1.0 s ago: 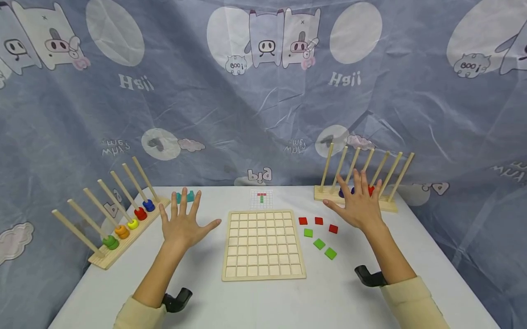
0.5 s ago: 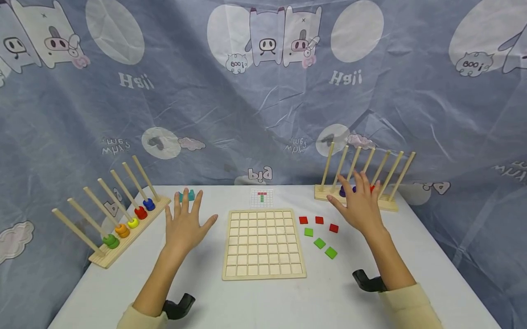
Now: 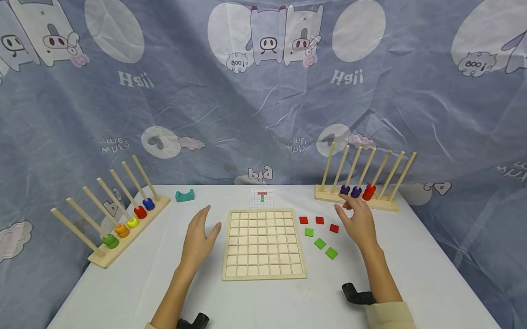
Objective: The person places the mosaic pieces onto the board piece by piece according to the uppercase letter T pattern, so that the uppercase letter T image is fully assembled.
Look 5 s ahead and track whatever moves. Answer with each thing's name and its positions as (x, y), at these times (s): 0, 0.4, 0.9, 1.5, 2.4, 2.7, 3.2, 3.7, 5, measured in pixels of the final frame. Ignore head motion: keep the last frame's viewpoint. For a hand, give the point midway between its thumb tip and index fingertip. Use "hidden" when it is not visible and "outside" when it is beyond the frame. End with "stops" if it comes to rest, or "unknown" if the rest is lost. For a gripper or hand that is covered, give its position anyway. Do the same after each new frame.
red square mosaic tile: (334, 228) (334, 228) (334, 228) (334, 229) (309, 228) (288, 224) (272, 220) stops
left hand: (220, 215) (227, 229) (231, 238) stops
right hand: (344, 201) (344, 215) (341, 229) (341, 230) (314, 229) (294, 225) (279, 220) (276, 221) (306, 216)

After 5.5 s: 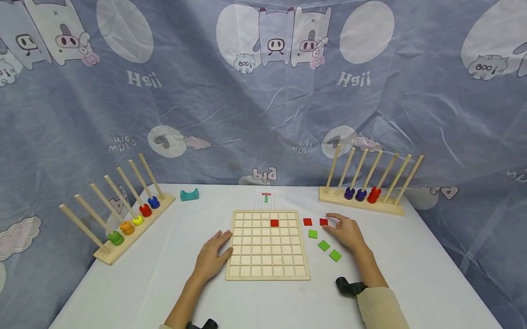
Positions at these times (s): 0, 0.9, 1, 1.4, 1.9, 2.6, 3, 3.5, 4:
red square mosaic tile: (324, 222) (324, 222) (324, 222) (324, 223) (324, 223) (296, 225) (275, 223) (266, 221) (266, 222)
right hand: (331, 221) (330, 223) (330, 223) (331, 224) (331, 225) (302, 226) (281, 225) (272, 222) (272, 222)

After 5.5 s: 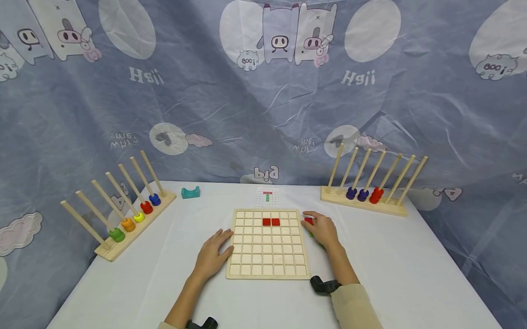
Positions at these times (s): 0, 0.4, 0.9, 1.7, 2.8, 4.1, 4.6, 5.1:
red square mosaic tile: (309, 221) (309, 221) (309, 221) (309, 220) (285, 221) (257, 221) stops
right hand: (308, 217) (315, 219) (315, 220) (315, 222) (292, 222) (264, 221) (264, 221) (268, 222)

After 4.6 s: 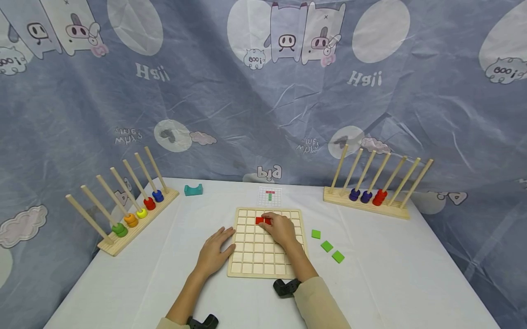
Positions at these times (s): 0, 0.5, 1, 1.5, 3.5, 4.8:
right hand: (266, 221) (271, 222) (288, 226) (317, 231) (323, 236) (319, 236)

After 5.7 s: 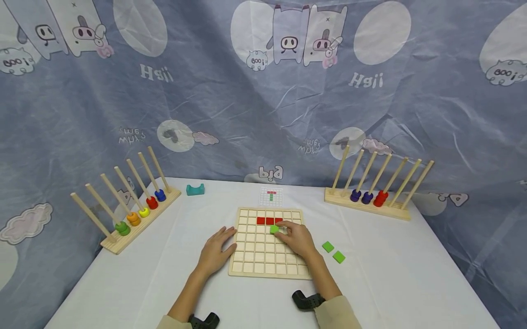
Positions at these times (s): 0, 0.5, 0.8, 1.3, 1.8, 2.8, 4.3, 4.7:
right hand: (281, 230) (276, 228) (276, 228) (276, 229) (276, 230) (304, 237) (337, 247) (337, 248)

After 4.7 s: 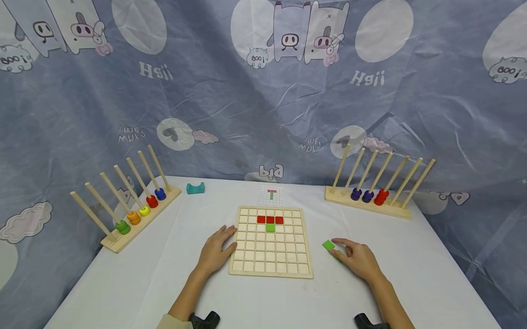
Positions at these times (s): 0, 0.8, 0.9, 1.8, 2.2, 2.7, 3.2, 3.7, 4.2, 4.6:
green square mosaic tile: (329, 245) (326, 246) (326, 246) (326, 245) (322, 243) (290, 236) (272, 236) stops
right hand: (337, 246) (331, 248) (331, 248) (333, 248) (328, 244) (297, 238) (278, 237) stops

